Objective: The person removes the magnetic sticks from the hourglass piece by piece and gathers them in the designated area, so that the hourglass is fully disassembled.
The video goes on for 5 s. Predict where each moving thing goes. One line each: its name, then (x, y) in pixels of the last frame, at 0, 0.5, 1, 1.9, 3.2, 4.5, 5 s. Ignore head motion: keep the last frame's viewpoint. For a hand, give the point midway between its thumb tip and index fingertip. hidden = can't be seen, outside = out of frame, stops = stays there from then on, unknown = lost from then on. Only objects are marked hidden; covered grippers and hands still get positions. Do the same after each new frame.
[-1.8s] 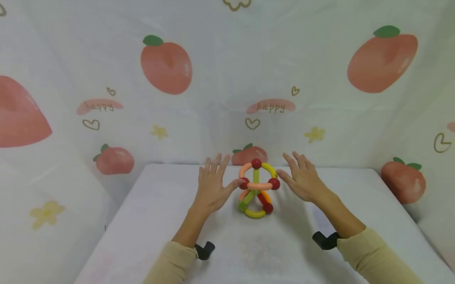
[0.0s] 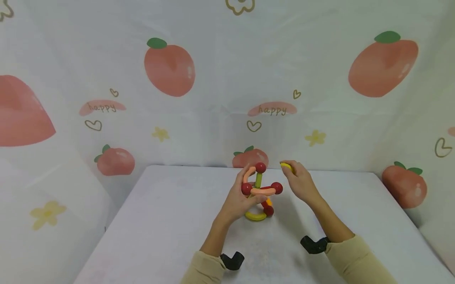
yellow curved magnetic stick: (287, 166) (341, 198) (344, 202) (352, 211) stops
red magnetic ball: (277, 188) (277, 188) (277, 188) (278, 189) (280, 178) (276, 178) (276, 178)
pink curved magnetic stick: (263, 192) (263, 192) (263, 192) (263, 192) (263, 192) (313, 191) (343, 214)
left hand: (257, 180) (256, 180) (255, 180) (258, 193) (258, 192) (251, 184) (250, 185)
right hand: (283, 166) (340, 199) unknown

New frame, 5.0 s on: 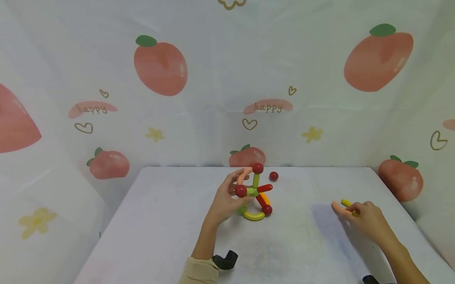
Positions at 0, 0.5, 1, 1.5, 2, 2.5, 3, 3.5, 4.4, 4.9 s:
red magnetic ball: (257, 168) (257, 168) (259, 167) (262, 166) (280, 161) (286, 174) (291, 172) stops
pink curved magnetic stick: (244, 174) (244, 174) (244, 174) (244, 174) (244, 174) (244, 174) (244, 174) (249, 169) (279, 156) (355, 191)
right hand: (344, 215) (299, 190) (252, 170) (254, 170) (275, 162) (285, 174) (255, 168) (248, 171) (281, 157) (358, 191)

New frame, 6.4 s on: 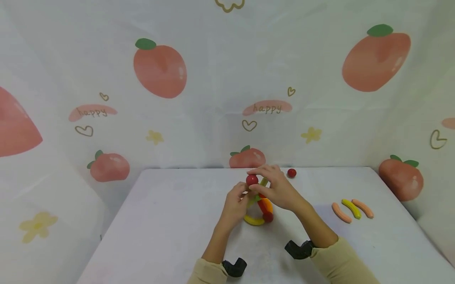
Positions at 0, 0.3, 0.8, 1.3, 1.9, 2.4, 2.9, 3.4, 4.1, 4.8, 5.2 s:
red magnetic ball: (252, 181) (266, 163) (309, 181) (299, 177) stops
light green straight magnetic stick: (250, 188) (250, 188) (250, 188) (250, 188) (250, 188) (252, 187) (220, 190) (184, 204) (184, 208) stops
light green straight magnetic stick: (264, 182) (264, 182) (264, 182) (264, 182) (264, 182) (264, 182) (264, 182) (264, 182) (264, 182) (260, 180) (231, 181)
left hand: (255, 191) (255, 190) (256, 191) (255, 191) (255, 187) (252, 186) (218, 191) (180, 205) (232, 186) (258, 176) (225, 180)
right hand: (248, 183) (261, 168) (306, 179) (298, 178) (280, 191) (254, 198) stops

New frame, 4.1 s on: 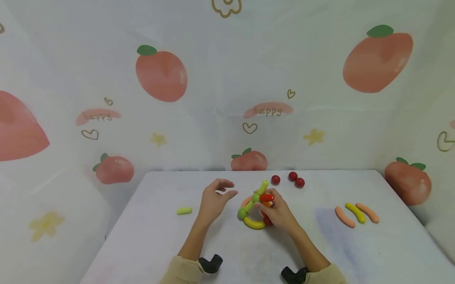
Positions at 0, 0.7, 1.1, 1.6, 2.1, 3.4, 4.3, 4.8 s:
light green straight magnetic stick: (263, 187) (258, 183) (229, 184) (186, 198) hidden (183, 205) stops
red straight magnetic stick: (267, 198) (267, 198) (267, 198) (267, 198) (267, 198) (244, 190) (184, 200) (182, 200)
left hand: (232, 188) (258, 179) (225, 183) (181, 197) (200, 190) (242, 186) (175, 197) (218, 192)

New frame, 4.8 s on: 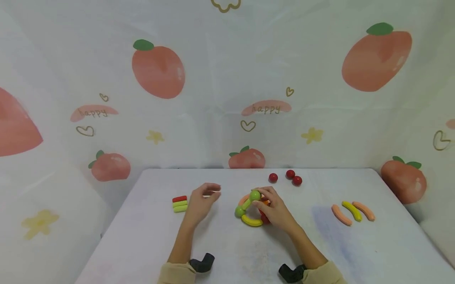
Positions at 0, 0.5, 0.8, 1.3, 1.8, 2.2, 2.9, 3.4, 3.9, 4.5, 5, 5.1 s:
green magnetic ball: (255, 195) (254, 196) (254, 197) (256, 197) (262, 192) (286, 182) (282, 182) stops
light green straight magnetic stick: (247, 204) (247, 204) (247, 204) (247, 204) (249, 203) (249, 203) (248, 203) (248, 203) (233, 192) (201, 194) stops
left hand: (216, 191) (245, 203) (248, 206) (249, 206) (249, 205) (250, 204) (248, 206) (248, 207) (232, 195) (197, 196) (239, 199) (251, 204)
right hand: (251, 198) (249, 198) (249, 201) (250, 200) (257, 193) (282, 183) (280, 184) (262, 214) stops

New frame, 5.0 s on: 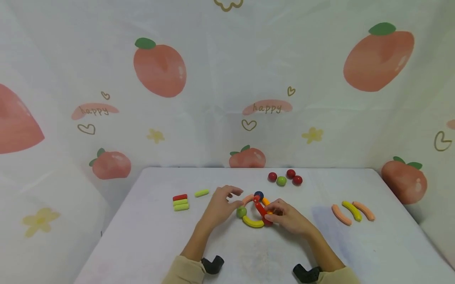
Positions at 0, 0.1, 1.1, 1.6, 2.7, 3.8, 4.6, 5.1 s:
red straight magnetic stick: (261, 209) (261, 209) (258, 210) (242, 192) (203, 181) stops
red straight magnetic stick: (257, 198) (257, 198) (257, 198) (257, 198) (257, 198) (227, 191) (214, 199) (206, 203)
left hand: (240, 198) (251, 203) (257, 209) (236, 191) (245, 196) (229, 194) (217, 198) (242, 207)
right hand: (263, 215) (263, 215) (263, 216) (262, 217) (262, 216) (262, 216) (262, 216) (265, 204)

